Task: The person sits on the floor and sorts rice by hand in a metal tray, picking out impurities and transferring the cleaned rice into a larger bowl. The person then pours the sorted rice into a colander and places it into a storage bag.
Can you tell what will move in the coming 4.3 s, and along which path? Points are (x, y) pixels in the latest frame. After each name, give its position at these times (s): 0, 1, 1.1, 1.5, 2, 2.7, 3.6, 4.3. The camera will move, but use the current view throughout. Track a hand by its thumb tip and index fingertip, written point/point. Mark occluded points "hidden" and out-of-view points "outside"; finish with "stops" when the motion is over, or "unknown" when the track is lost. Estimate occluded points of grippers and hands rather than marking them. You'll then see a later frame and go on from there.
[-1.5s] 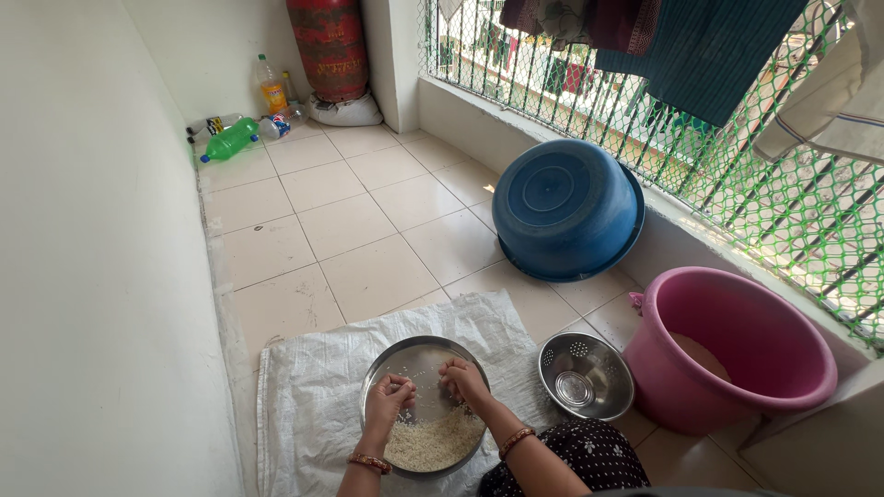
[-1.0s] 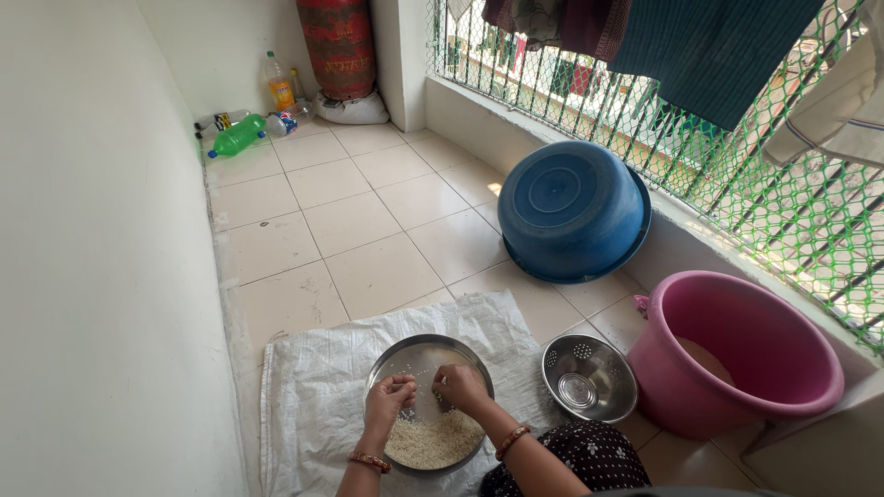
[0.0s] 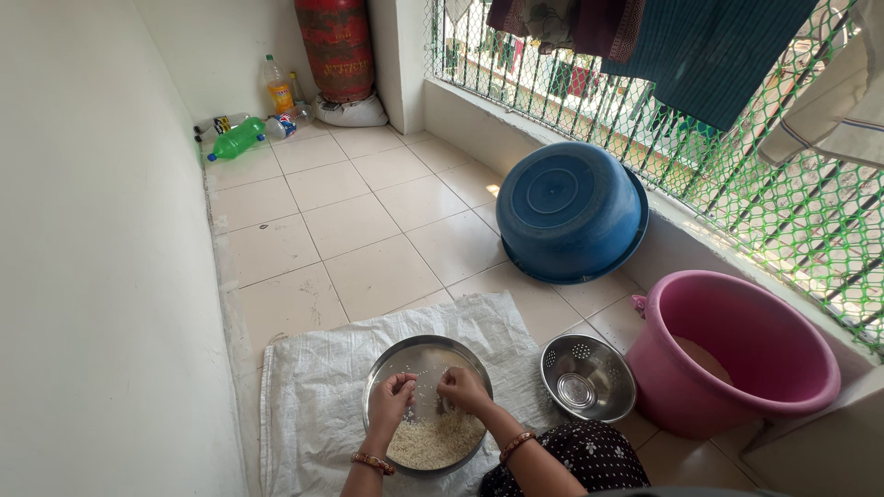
left hand: (414, 382)/(415, 378) (427, 382)/(426, 381) (427, 383)/(424, 377) (432, 364)/(423, 368) (436, 370)/(431, 370) (439, 373)/(435, 372) (431, 364)/(430, 359) (407, 375)/(403, 373)
right hand: (439, 387)/(444, 387) (504, 346)/(482, 345) (482, 352)/(476, 347) (454, 375)/(458, 375) (459, 359)/(462, 354) (445, 355)/(449, 355) (490, 376)/(487, 368) (467, 370)/(468, 370)

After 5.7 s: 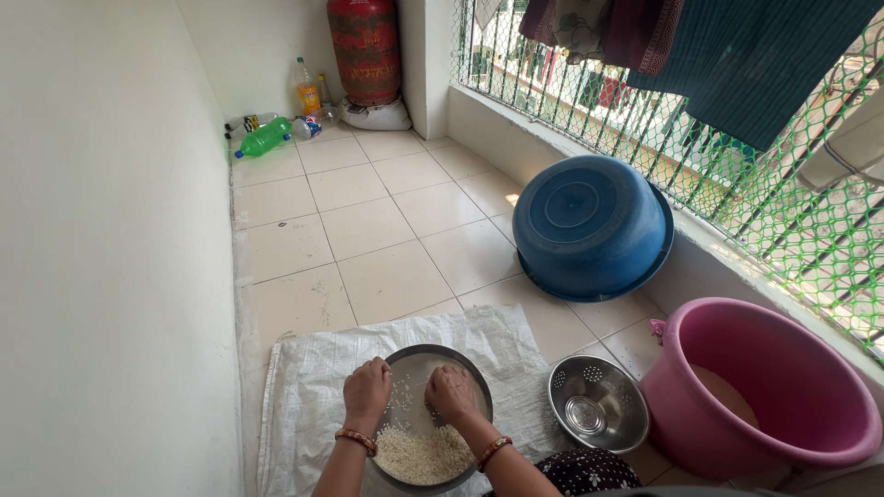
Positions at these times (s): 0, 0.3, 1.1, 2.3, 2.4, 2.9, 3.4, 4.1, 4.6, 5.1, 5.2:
left hand: (388, 371)/(385, 370) (341, 381)/(341, 377) (369, 405)/(360, 397) (370, 407)/(362, 391) (370, 405)/(363, 391) (367, 404)/(362, 394) (360, 387)/(361, 384) (368, 409)/(361, 399) stops
right hand: (429, 381)/(436, 383) (498, 369)/(501, 368) (470, 422)/(463, 426) (432, 450)/(410, 444) (447, 418)/(427, 398) (487, 400)/(490, 383) (495, 388)/(489, 377) (467, 391)/(462, 376) (420, 385)/(423, 383) (410, 394)/(410, 390) (403, 395)/(406, 392)

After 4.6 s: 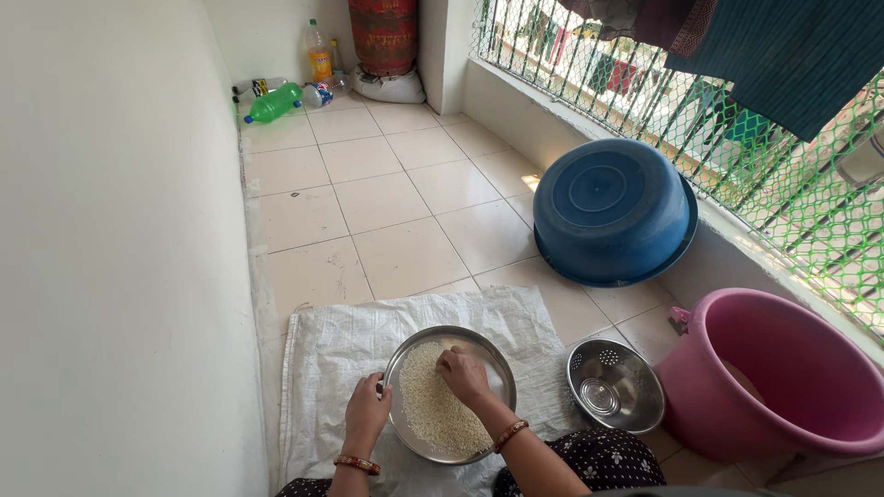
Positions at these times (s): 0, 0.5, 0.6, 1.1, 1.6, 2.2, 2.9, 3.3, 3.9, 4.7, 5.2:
right hand: (439, 366)/(441, 364) (430, 373)/(429, 369) (422, 374)/(425, 372) (452, 380)/(447, 381) (454, 388)/(446, 382) (454, 393)/(447, 386) (546, 336)/(546, 314) (471, 439)/(465, 448) (486, 396)/(471, 398) (485, 411)/(469, 406) (512, 401)/(501, 386)

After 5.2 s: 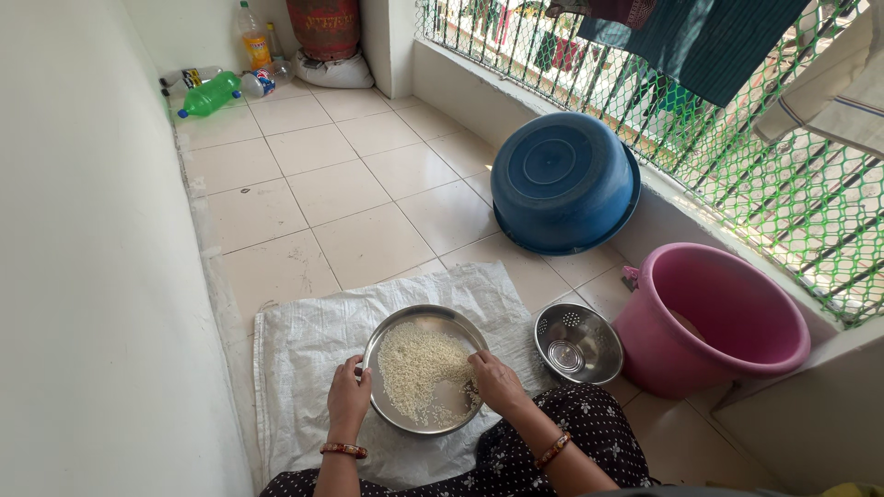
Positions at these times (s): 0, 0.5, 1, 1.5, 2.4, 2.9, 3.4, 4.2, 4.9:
round steel tray: (427, 370) (429, 370) (429, 369) (428, 369) (428, 370) (428, 368) (427, 368) (428, 368) (418, 336)
left hand: (367, 370)/(360, 359) (368, 370)/(361, 359) (370, 370)/(364, 359) (370, 368)/(364, 358) (368, 370)/(362, 360) (368, 369)/(363, 358) (367, 370)/(362, 360) (369, 374)/(362, 355) (359, 356)/(352, 334)
right hand: (482, 370)/(471, 358) (406, 411)/(414, 379) (453, 347)/(449, 341) (468, 347)/(457, 340) (457, 385)/(443, 396) (488, 354)/(491, 337) (485, 359)/(488, 353) (483, 363)/(489, 351) (481, 334)/(482, 319)

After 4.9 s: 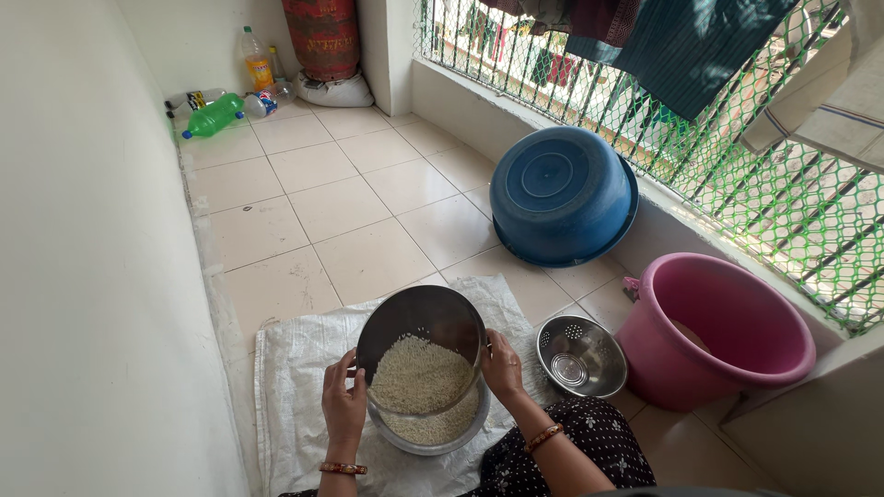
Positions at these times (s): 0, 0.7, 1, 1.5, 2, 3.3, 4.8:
round steel tray: (421, 351) (431, 356) (391, 336) (324, 315) (316, 317) (325, 321) (329, 318)
left hand: (363, 371)/(355, 349) (370, 377)/(367, 360) (336, 370)/(333, 358) (314, 368)/(314, 371) (311, 366)/(300, 361) (320, 365)/(304, 361) (324, 364)/(307, 357)
right hand: (485, 347)/(486, 332) (478, 335)/(494, 317) (463, 343)/(460, 333) (428, 401)/(403, 393) (440, 374)/(436, 350) (442, 373)/(438, 359) (446, 395)/(438, 374)

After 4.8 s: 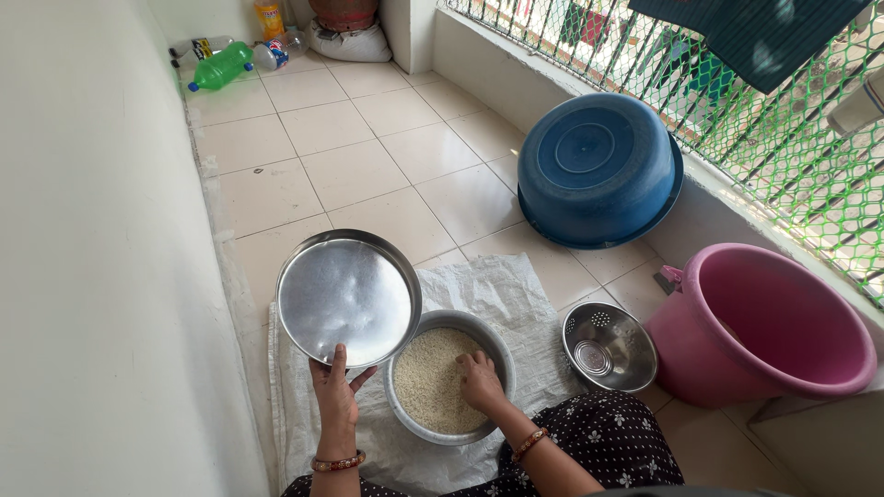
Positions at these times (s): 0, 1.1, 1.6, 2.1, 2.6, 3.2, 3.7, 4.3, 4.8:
right hand: (466, 382)/(459, 360) (498, 356)/(508, 333) (490, 372)/(487, 344) (489, 365)/(496, 337) (488, 368)/(497, 344) (456, 382)/(453, 379) (450, 418)/(449, 419) (454, 416)/(453, 414) (456, 414)/(454, 413)

